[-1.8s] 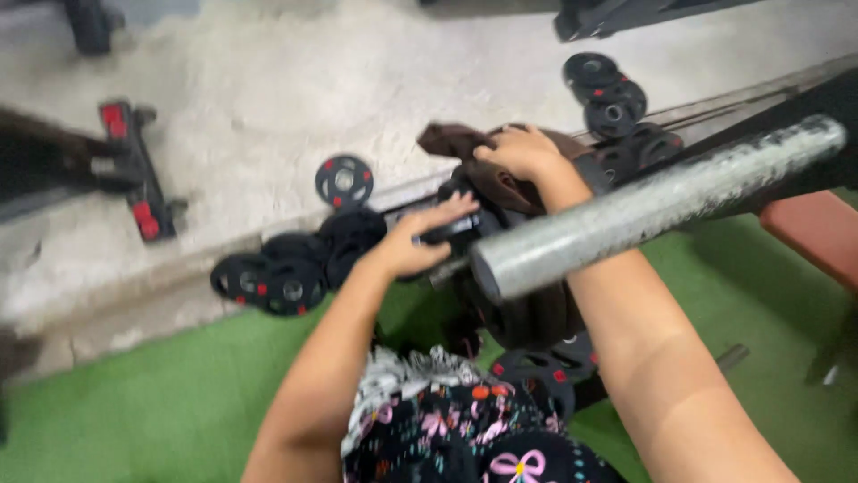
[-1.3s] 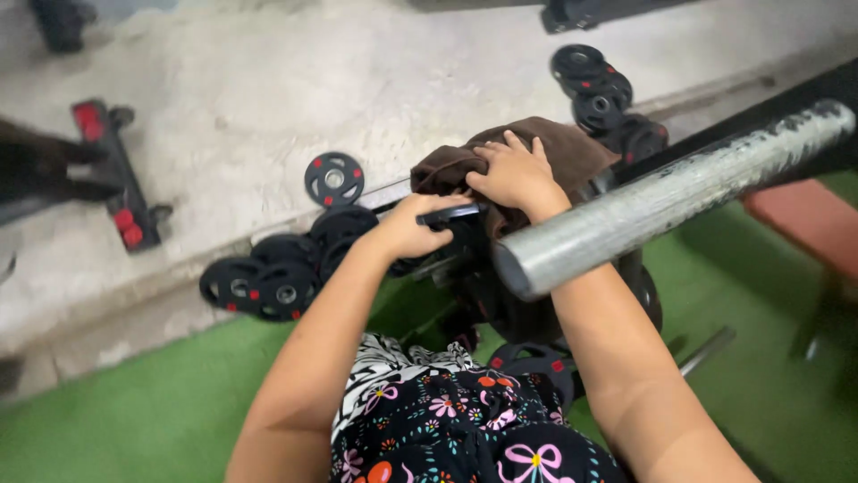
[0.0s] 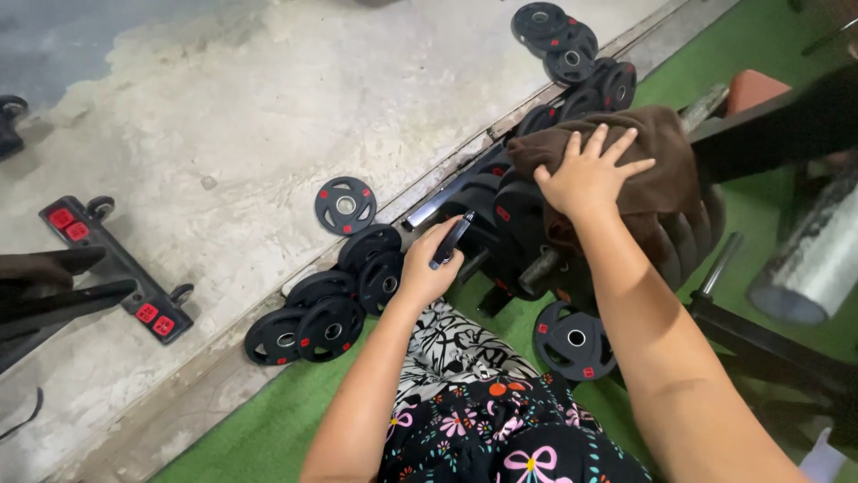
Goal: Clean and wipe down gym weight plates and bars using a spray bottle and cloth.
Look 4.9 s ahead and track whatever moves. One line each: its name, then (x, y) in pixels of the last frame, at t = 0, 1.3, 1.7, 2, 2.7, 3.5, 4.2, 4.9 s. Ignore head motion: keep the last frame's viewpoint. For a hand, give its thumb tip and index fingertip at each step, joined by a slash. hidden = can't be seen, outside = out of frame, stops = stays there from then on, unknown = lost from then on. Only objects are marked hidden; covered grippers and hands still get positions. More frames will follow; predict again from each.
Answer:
brown cloth: (623, 181) (599, 156) (542, 166) (569, 163) (687, 279) (665, 278) (684, 280) (650, 278)
black spray bottle: (452, 244) (458, 238) (466, 240) (490, 238) (609, 301) (620, 310) (649, 319) (776, 325)
left hand: (457, 250)/(461, 217) (463, 244)/(474, 209) (469, 248)/(483, 212) (489, 250)/(511, 213) (611, 313)/(644, 278) (607, 319)/(636, 293) (618, 331)/(637, 298) (787, 333)/(792, 294)
right hand: (542, 170)/(580, 129) (594, 152)/(607, 143) (518, 165)/(547, 141) (551, 178)/(572, 146) (638, 263)/(683, 247) (646, 268)/(702, 252) (696, 262)/(701, 239) (654, 263)/(633, 257)

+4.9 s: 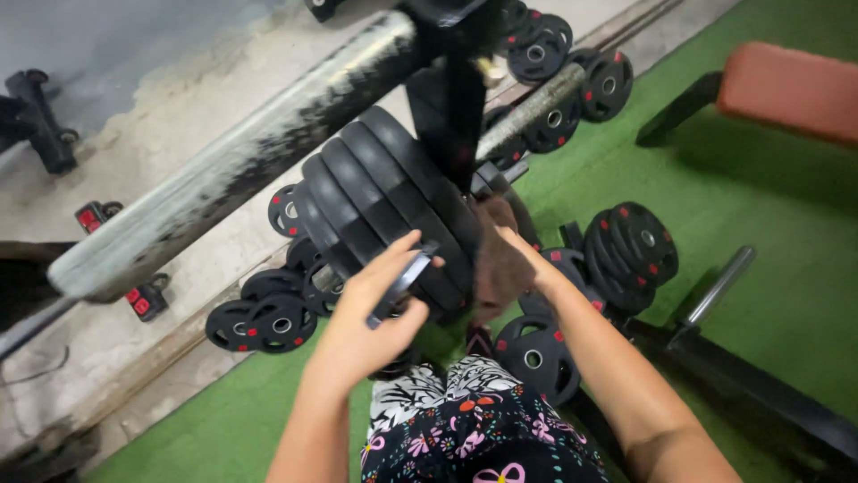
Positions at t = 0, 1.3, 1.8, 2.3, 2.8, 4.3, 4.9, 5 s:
brown cloth: (499, 262) (457, 284) (460, 260) (507, 303) (529, 326) (485, 216) (498, 212) (489, 208)
black spray bottle: (399, 298) (443, 313) (444, 310) (459, 338) (496, 331) (464, 292) (477, 276) (469, 279)
left hand: (417, 307)/(431, 261) (451, 308)/(454, 276) (457, 311)/(457, 276) (467, 339)/(474, 301) (498, 337)/(509, 313) (475, 291)/(468, 275) (480, 276)/(471, 258) (477, 278)/(469, 260)
right hand: (496, 244)/(484, 240) (423, 232)/(412, 227) (461, 274)/(448, 274) (516, 308)/(502, 299) (546, 341)/(532, 319) (445, 210)/(452, 185) (457, 193)/(461, 180) (461, 176)/(452, 167)

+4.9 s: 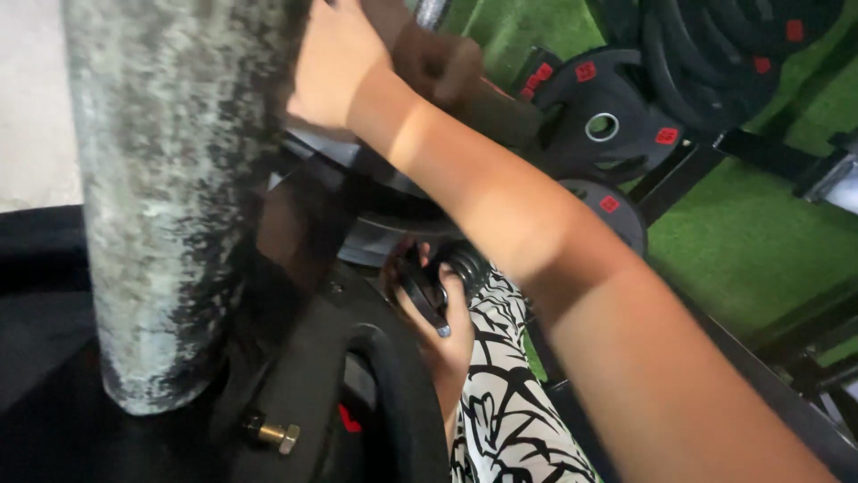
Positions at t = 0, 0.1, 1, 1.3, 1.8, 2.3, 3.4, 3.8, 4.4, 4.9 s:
brown cloth: (409, 60) (390, 53) (478, 141) (478, 153) (488, 171) (454, 182) (464, 341) (461, 298) (430, 254) (427, 256)
black spray bottle: (436, 282) (424, 290) (438, 295) (433, 299) (435, 308) (436, 316) (439, 385) (418, 419) (401, 402) (403, 404)
left hand: (441, 273)/(402, 252) (438, 272)/(402, 247) (439, 286)/(407, 260) (438, 289)/(407, 263) (439, 302)/(414, 274) (441, 306)/(411, 274) (438, 398)/(434, 361) (427, 412)/(422, 381) (408, 391)/(396, 365) (405, 397)/(395, 371)
right hand: (298, 79)/(285, 41) (284, 21)/(247, 12) (476, 133)/(497, 104) (510, 122)/(503, 119) (522, 140)/(489, 133) (459, 213)/(464, 185) (491, 320)/(454, 321) (483, 277)/(462, 267) (427, 226)/(467, 230) (440, 231)/(444, 214)

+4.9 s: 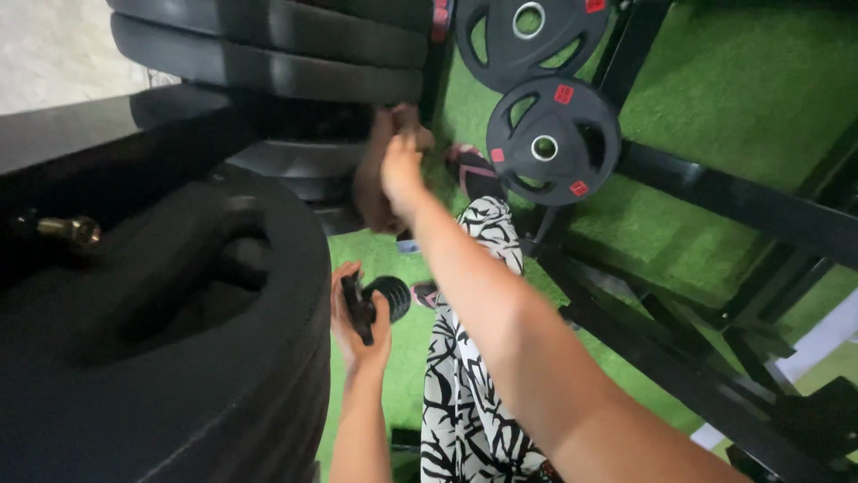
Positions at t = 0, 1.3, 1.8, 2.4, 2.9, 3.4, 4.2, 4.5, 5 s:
brown cloth: (385, 168) (371, 223) (371, 225) hidden outside hidden outside (424, 27) hidden
black spray bottle: (373, 303) (356, 350) outside outside outside outside hidden hidden hidden
left hand: (374, 297)/(357, 268) (365, 338)/(349, 312) outside outside outside outside unknown
right hand: (391, 134)/(395, 119) (359, 193)/(345, 188) (415, 219)/(360, 156) outside outside outside unknown

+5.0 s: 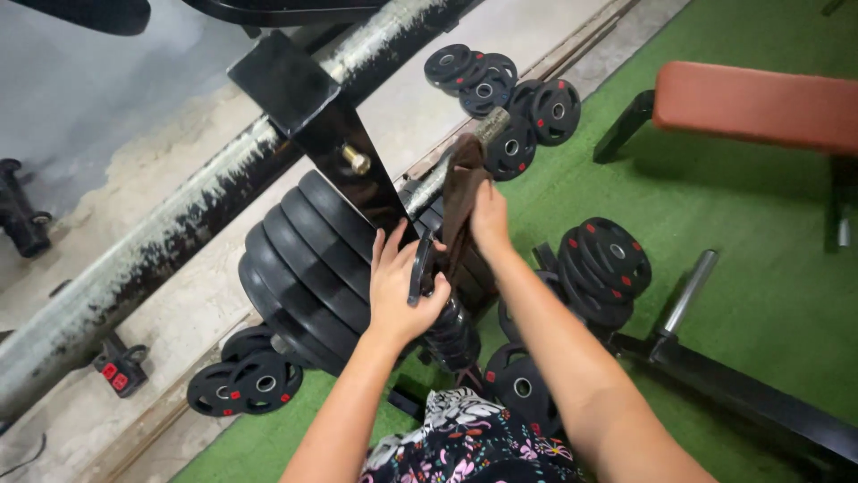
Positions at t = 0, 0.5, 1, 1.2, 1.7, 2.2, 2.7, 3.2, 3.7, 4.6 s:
brown cloth: (461, 195) (460, 195) (453, 177) (445, 197) (419, 168) (476, 171) (421, 91) (419, 106) (472, 171) (346, 261)
black spray bottle: (440, 309) (434, 287) (432, 301) (433, 308) (361, 345) (327, 335) (318, 241) (340, 238) (340, 246) (260, 464)
left hand: (441, 278)/(441, 250) (437, 280)/(445, 242) (432, 283)/(438, 249) (431, 286)/(437, 252) (353, 315)/(362, 275) (333, 312)/(320, 254) (339, 250)/(262, 159) (364, 246)/(276, 157) (364, 256)/(285, 167) (274, 466)/(244, 430)
right hand: (480, 183)/(463, 179) (435, 187)/(431, 175) (433, 207)/(424, 190) (455, 208)/(443, 196) (458, 135)/(423, 115) (524, 189)/(484, 161) (333, 30)/outside (328, 36)/(359, 8) (499, 157)/(479, 105) (280, 285)/(282, 246)

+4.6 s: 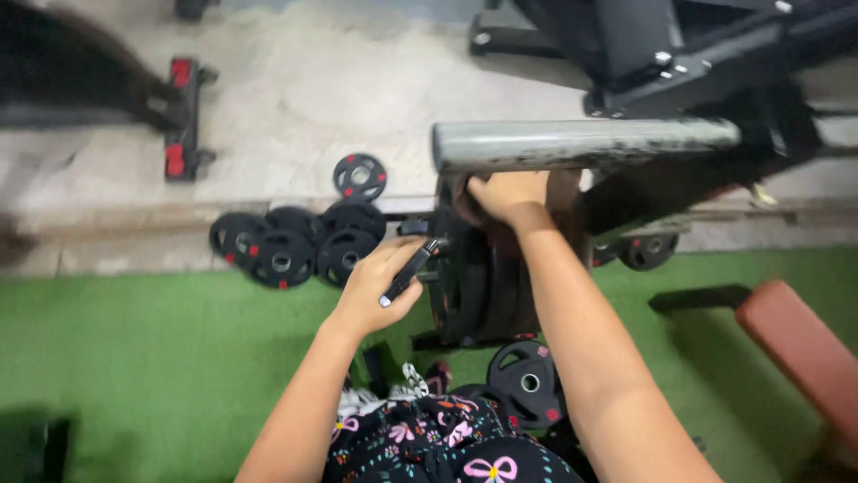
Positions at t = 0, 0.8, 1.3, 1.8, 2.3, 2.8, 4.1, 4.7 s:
brown cloth: (523, 204) (529, 241) (539, 254) (542, 217) (483, 226) (508, 216) (542, 233) (496, 242)
black spray bottle: (412, 275) (356, 266) (331, 263) (335, 250) (349, 239) (352, 221) (352, 195) (341, 199)
left hand: (416, 285)/(424, 244) (358, 276)/(367, 238) (333, 272)/(345, 238) (337, 261)/(351, 229) (351, 248)/(366, 215) (352, 231)/(376, 204) (352, 204)/(377, 183) (342, 205)/(366, 185)
right hand: (470, 181)/(486, 159) (493, 253)/(490, 215) (495, 261)/(493, 219) (489, 203)/(485, 170) (460, 217)/(468, 201) (470, 192)/(494, 179) (505, 181)/(528, 179) (437, 231)/(447, 225)

